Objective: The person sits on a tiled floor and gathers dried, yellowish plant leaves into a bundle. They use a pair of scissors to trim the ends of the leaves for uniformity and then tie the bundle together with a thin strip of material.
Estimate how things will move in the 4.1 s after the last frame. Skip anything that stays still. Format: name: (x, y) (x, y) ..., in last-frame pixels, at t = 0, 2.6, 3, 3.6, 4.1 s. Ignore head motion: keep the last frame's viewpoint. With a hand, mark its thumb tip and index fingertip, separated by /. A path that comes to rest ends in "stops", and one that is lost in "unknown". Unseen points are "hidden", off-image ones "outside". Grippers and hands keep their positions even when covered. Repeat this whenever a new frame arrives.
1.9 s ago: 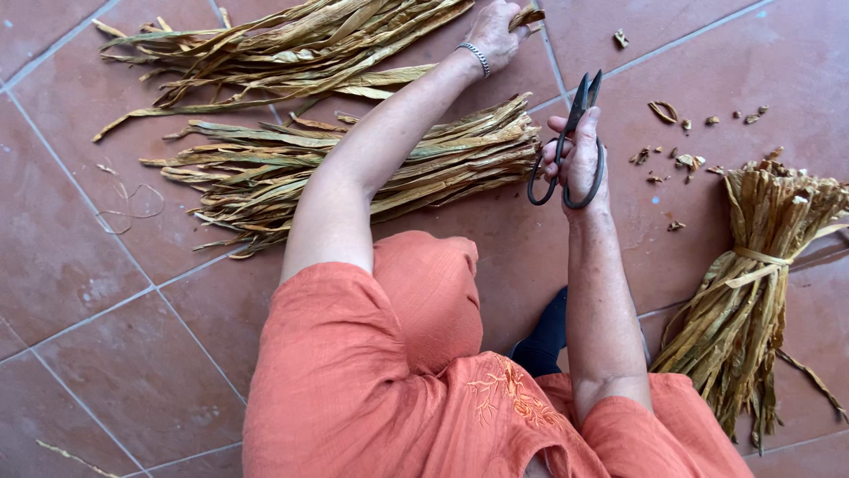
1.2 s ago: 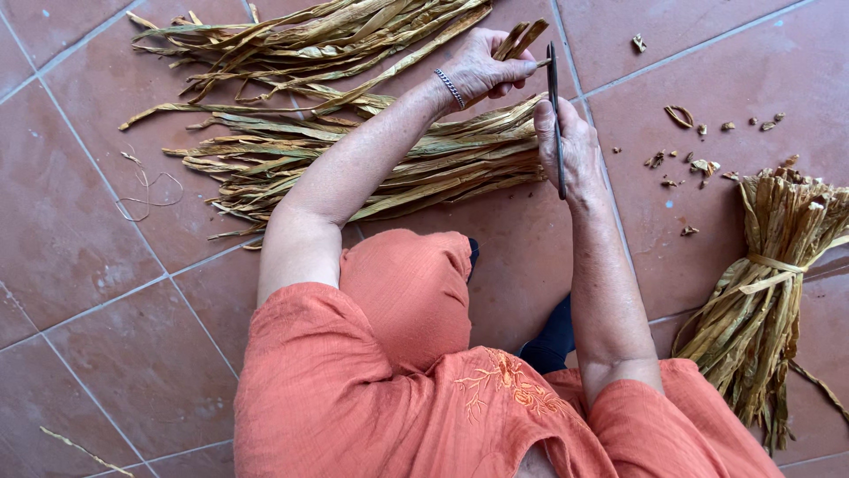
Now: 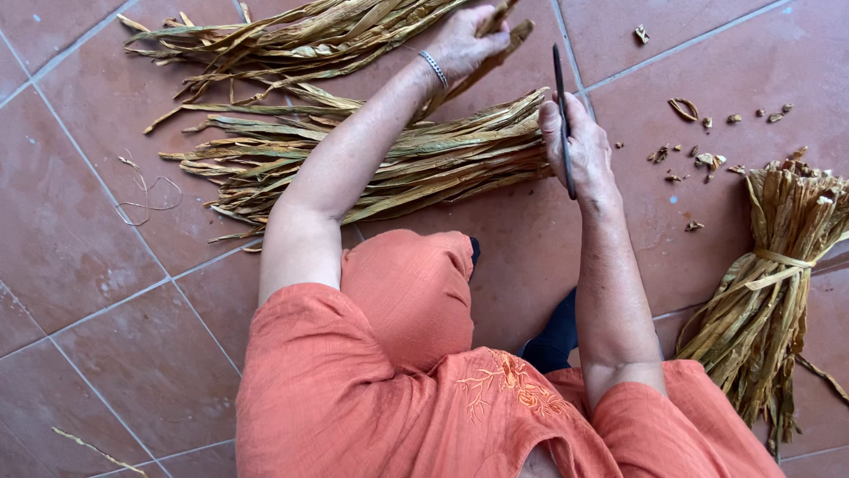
black metal scissors: (564, 122) (613, 136) (602, 133) (602, 166) (602, 166)
handful of dried leaves: hidden hidden hidden (411, 64) (404, 80)
right hand: (547, 102)/(554, 94) (593, 149)/(628, 121) (593, 134)/(609, 124) (583, 45)/(569, 42) (509, 49)/(505, 33)

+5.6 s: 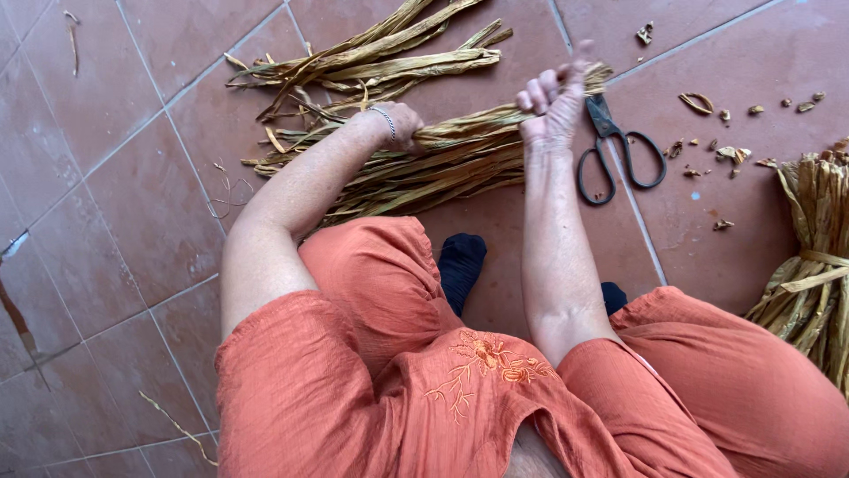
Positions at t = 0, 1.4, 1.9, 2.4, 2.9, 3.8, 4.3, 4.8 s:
small bunch of dried leaves: (358, 60) (358, 60) (358, 60) (358, 60) (358, 60) (358, 49) (371, 36) (361, 47)
left hand: (422, 156)/(415, 142) (460, 61)/(463, 51) (474, 89)/(478, 79) (462, 101)/(467, 93) (483, 84)/(474, 73) (451, 40)/(436, 14) (447, 44)/(452, 39) (446, 44)/(457, 36)
right hand: (588, 52)/(563, 72) (522, 76)/(503, 80) (500, 72)/(504, 70) (504, 66)/(499, 62) (509, 65)/(498, 57) (498, 75)/(497, 73) (514, 67)/(496, 68) (493, 67)/(477, 62)

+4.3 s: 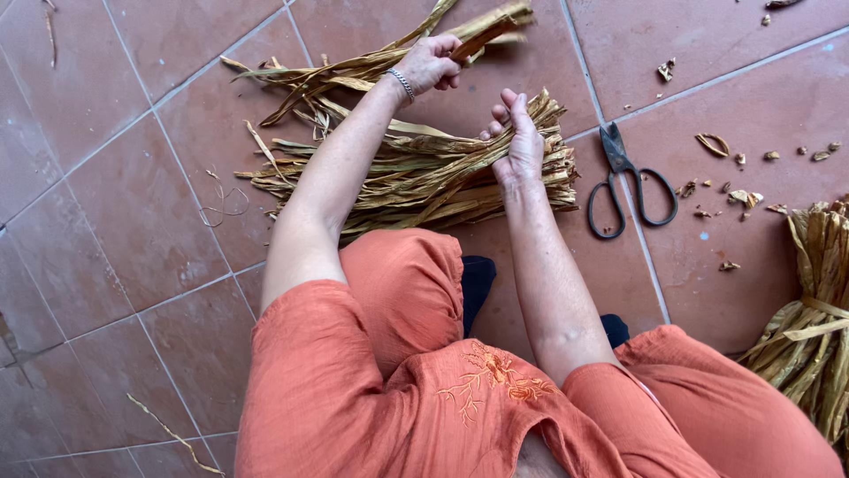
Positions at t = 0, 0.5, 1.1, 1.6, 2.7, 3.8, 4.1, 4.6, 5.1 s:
small bunch of dried leaves: (385, 62) (381, 93) (386, 100) stops
handful of dried leaves: (458, 153) (451, 160) (449, 160) (457, 171) (454, 175) (459, 157) (467, 141) (465, 126) (440, 152)
left hand: (459, 67)/(463, 62) (459, 74)/(471, 66) (415, 48)/(414, 57) (479, 54)/(473, 65) (354, 40)/(359, 47) (488, 99)/(472, 138) (482, 173)/(492, 130) (413, 148)/(413, 137) (359, 187)/(357, 136)
right hand: (524, 97)/(506, 94) (504, 96)/(488, 89) (498, 103)/(494, 97) (453, 134)/(455, 126) (486, 116)/(485, 113) (499, 101)/(488, 86) (525, 90)/(500, 72) (576, 73)/(565, 99) (544, 108)/(521, 123)

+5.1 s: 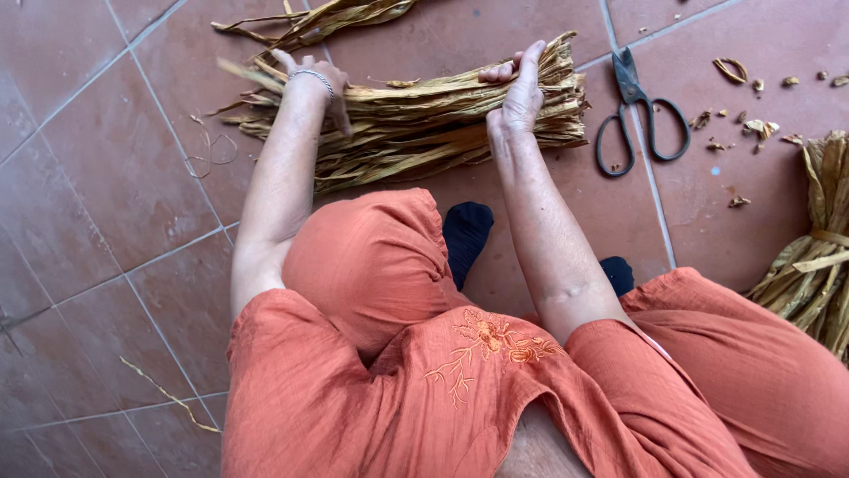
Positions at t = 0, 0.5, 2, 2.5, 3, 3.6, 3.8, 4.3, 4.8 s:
small bunch of dried leaves: (338, 16) (338, 16) (338, 16) (338, 16) (357, 13) (376, 10) (367, 20) (352, 31) (347, 24)
large bundle of dried leaves: (418, 133) (418, 133) (396, 119) (397, 126) (399, 111) stops
left hand: (346, 138)/(342, 82) (502, 103)/(512, 41) (489, 137)/(499, 54) (497, 124)/(501, 68) unknown
right hand: (545, 40)/(519, 59) (508, 38)/(514, 40) (589, 22)/(562, 8) (542, 34)/(509, 16) (539, 27)/(514, 17) outside outside outside outside

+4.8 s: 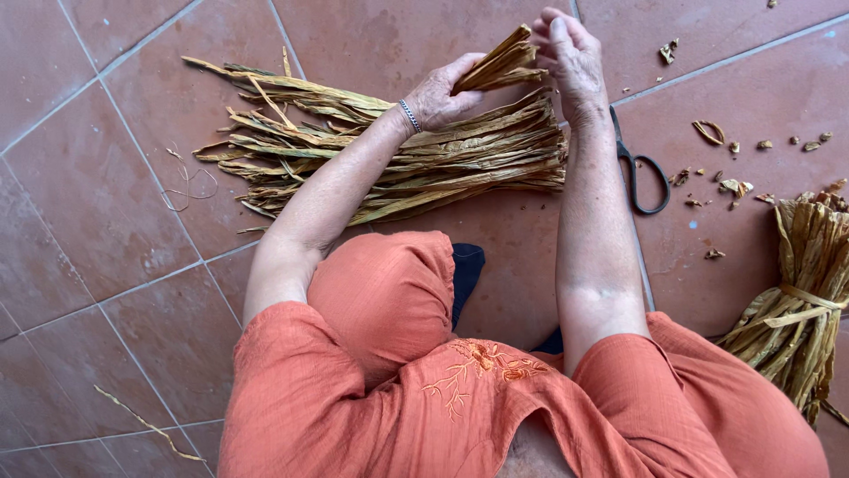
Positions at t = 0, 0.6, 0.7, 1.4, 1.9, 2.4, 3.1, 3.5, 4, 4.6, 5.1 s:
small bunch of dried leaves: (371, 106) (363, 110) (364, 109) (405, 117) hidden hidden hidden hidden hidden hidden hidden
large bundle of dried leaves: (398, 162) (398, 162) (398, 162) (402, 147) (402, 134) (395, 143) (391, 129) (388, 117) stops
single dried leaf strip: (517, 77) (487, 63) (487, 59) (638, 89) (788, 119) (733, 141) (701, 151) (515, 77) (464, 80) (484, 81) (486, 79)
left hand: (480, 95)/(493, 60) (471, 59)/(478, 42) (462, 48)/(469, 31) (515, 85)/(505, 75) (488, 151)/(468, 56) (486, 168)/(486, 80) unknown
right hand: (557, 19)/(545, 9) (515, 63)/(516, 57) (531, 52)/(533, 50) outside outside outside (728, 140)/(733, 119) (585, 51)/(583, 42) (530, 67)/(538, 55) (532, 81)/(539, 70) (544, 72)/(561, 57)

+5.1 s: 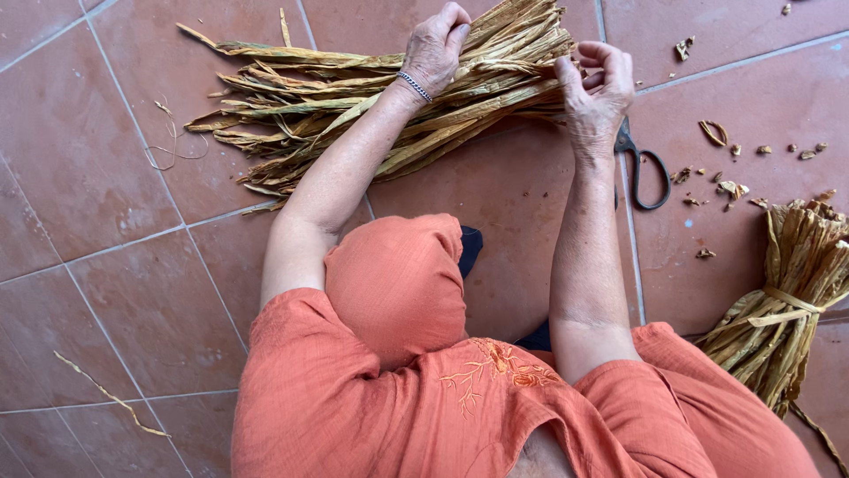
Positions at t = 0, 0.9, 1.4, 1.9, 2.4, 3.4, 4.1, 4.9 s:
left hand: (465, 23)/(464, 26) (476, 58)/(469, 46) (474, 51)/(464, 35) (470, 72)/(471, 62) (471, 68)/(466, 71) (486, 67)/(480, 69) (469, 61)/(464, 53) (479, 58)/(474, 56)
right hand: (560, 62)/(580, 48) (539, 65)/(538, 58) (502, 80)/(508, 77) (495, 98)/(498, 84) (496, 96)/(504, 80) (497, 102)/(498, 79) stops

